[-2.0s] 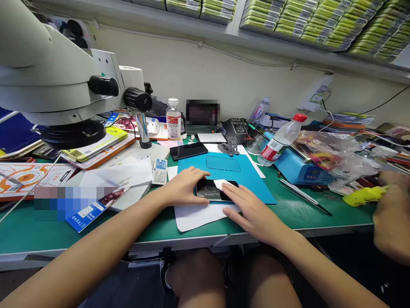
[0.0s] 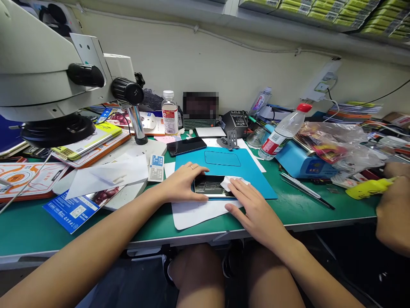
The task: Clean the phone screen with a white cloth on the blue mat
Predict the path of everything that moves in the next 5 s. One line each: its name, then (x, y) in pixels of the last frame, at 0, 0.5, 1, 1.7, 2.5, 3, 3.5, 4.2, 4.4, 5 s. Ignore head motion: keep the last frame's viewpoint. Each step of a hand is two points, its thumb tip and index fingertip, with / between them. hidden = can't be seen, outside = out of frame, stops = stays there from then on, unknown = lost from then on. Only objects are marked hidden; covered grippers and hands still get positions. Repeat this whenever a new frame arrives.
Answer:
white cleaning cloth: (232, 183) (229, 182) (238, 196) (235, 197) (228, 184) (230, 181) (230, 181) (227, 187) (224, 186) (218, 182)
left hand: (208, 200)/(212, 174) (209, 200)/(212, 174) (208, 199)/(211, 175) (209, 199)/(211, 175) (208, 199)/(210, 174) (208, 200)/(211, 172) (209, 199)/(211, 172) (209, 177)/(211, 172) (205, 171)/(209, 169) (196, 159)/(198, 170)
right hand: (228, 206)/(226, 186) (221, 207)/(224, 180) (247, 200)/(246, 194) (244, 202)/(243, 203) (227, 206)/(224, 181) (222, 204)/(227, 180) (224, 199)/(229, 178) (213, 220)/(223, 185) (210, 219)/(218, 185) (205, 216)/(213, 181)

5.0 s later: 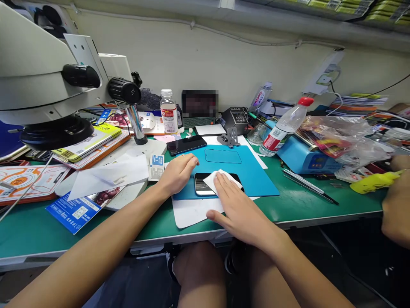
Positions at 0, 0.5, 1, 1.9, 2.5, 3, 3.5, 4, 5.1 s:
white cleaning cloth: (218, 181) (205, 185) (201, 191) (200, 181) (218, 187) (237, 193) (233, 177) (205, 172) (201, 176)
left hand: (196, 158)/(199, 169) (192, 156)/(196, 167) (191, 155)/(195, 167) (190, 153)/(195, 167) (191, 154)/(195, 168) (212, 197)/(210, 171) (203, 160)/(206, 163) (192, 149)/(198, 161) (190, 149)/(198, 164)
right hand: (206, 214)/(213, 179) (187, 234)/(196, 185) (183, 241)/(196, 191) (178, 212)/(193, 177) (206, 225)/(213, 188) (230, 231)/(234, 192) (214, 198)/(228, 173) (176, 201)/(198, 170) (177, 200)/(194, 173)

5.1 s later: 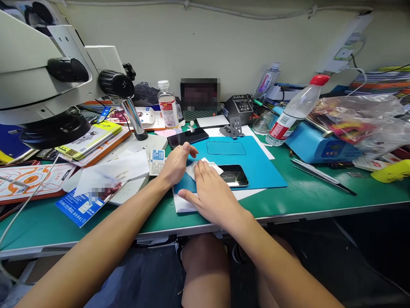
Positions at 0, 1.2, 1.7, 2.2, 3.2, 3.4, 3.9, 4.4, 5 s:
white cleaning cloth: (202, 169) (223, 177) (228, 176) (233, 174) (232, 169) (236, 179) (231, 177) (232, 181) (230, 181)
left hand: (189, 141)/(199, 157) (210, 190)/(212, 154) (210, 189)/(212, 160) (209, 188)/(209, 169) (210, 188)/(212, 169) (210, 188)/(211, 169) (211, 188)/(211, 167) (210, 189)/(211, 163) (210, 189)/(211, 157)
right hand: (178, 194)/(196, 166) (206, 214)/(217, 176) (217, 210)/(222, 176) (220, 202)/(228, 170) (222, 194)/(227, 166) (226, 215)/(232, 178) (221, 217)/(225, 178) (233, 223)/(229, 180) (235, 228)/(226, 182)

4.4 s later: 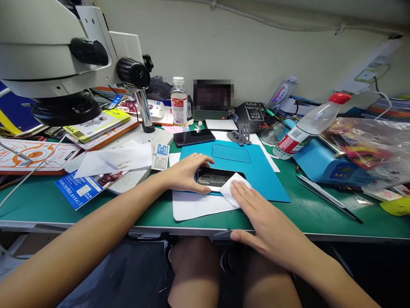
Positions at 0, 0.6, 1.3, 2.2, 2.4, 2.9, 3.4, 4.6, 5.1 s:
white cleaning cloth: (234, 188) (232, 187) (207, 169) (213, 183) (199, 173) (196, 181) (206, 185) (211, 171) (221, 174)
left hand: (209, 192)/(215, 167) (209, 193)/(215, 160) (205, 157)/(207, 151) (195, 143)/(202, 147) (193, 142)/(202, 148) (193, 143)/(201, 151) (197, 146)/(203, 153) (198, 151)/(203, 152) (200, 151)/(203, 154)
right hand: (229, 232)/(230, 187) (230, 237)/(227, 188) (198, 205)/(199, 167) (207, 234)/(206, 182) (189, 219)/(194, 172) (182, 226)/(191, 179) (190, 215)/(200, 181) (190, 197)/(203, 168) (203, 202)/(215, 170)

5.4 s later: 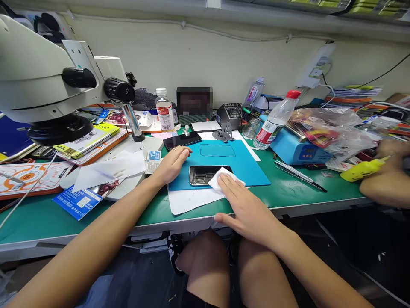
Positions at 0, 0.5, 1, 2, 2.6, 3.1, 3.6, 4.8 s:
white cleaning cloth: (222, 180) (226, 177) (228, 178) (226, 174) (215, 169) (210, 167) (206, 166) (195, 166)
left hand: (188, 151)/(193, 155) (188, 152)/(193, 158) (191, 156)/(195, 162) (200, 188)/(200, 166) (200, 188)/(200, 165) (200, 186)/(200, 166) (201, 185)/(200, 164) (187, 151)/(195, 157)
right hand: (213, 218)/(216, 179) (217, 212)/(220, 175) (220, 210)/(221, 174) (221, 199)/(224, 170) (206, 199)/(212, 168) (199, 195)/(205, 165) (192, 198)/(199, 165) (175, 199)/(184, 163)

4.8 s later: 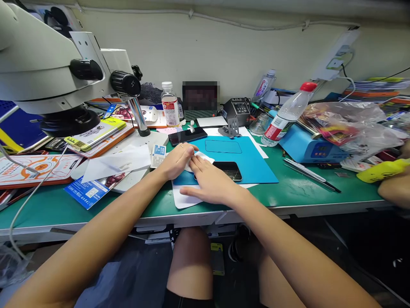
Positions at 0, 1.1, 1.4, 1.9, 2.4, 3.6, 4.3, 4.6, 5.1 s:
white cleaning cloth: (200, 161) (198, 164) (213, 177) (218, 173) (220, 170) (237, 176) (232, 173) (233, 173) (228, 171)
right hand: (179, 193)/(189, 158) (178, 194)/(189, 162) (203, 212)/(207, 176) (207, 205)/(212, 173) (210, 199)/(214, 168) (231, 205)/(230, 173) (229, 198)/(228, 170) (232, 198)/(229, 171) (225, 193)/(225, 167)

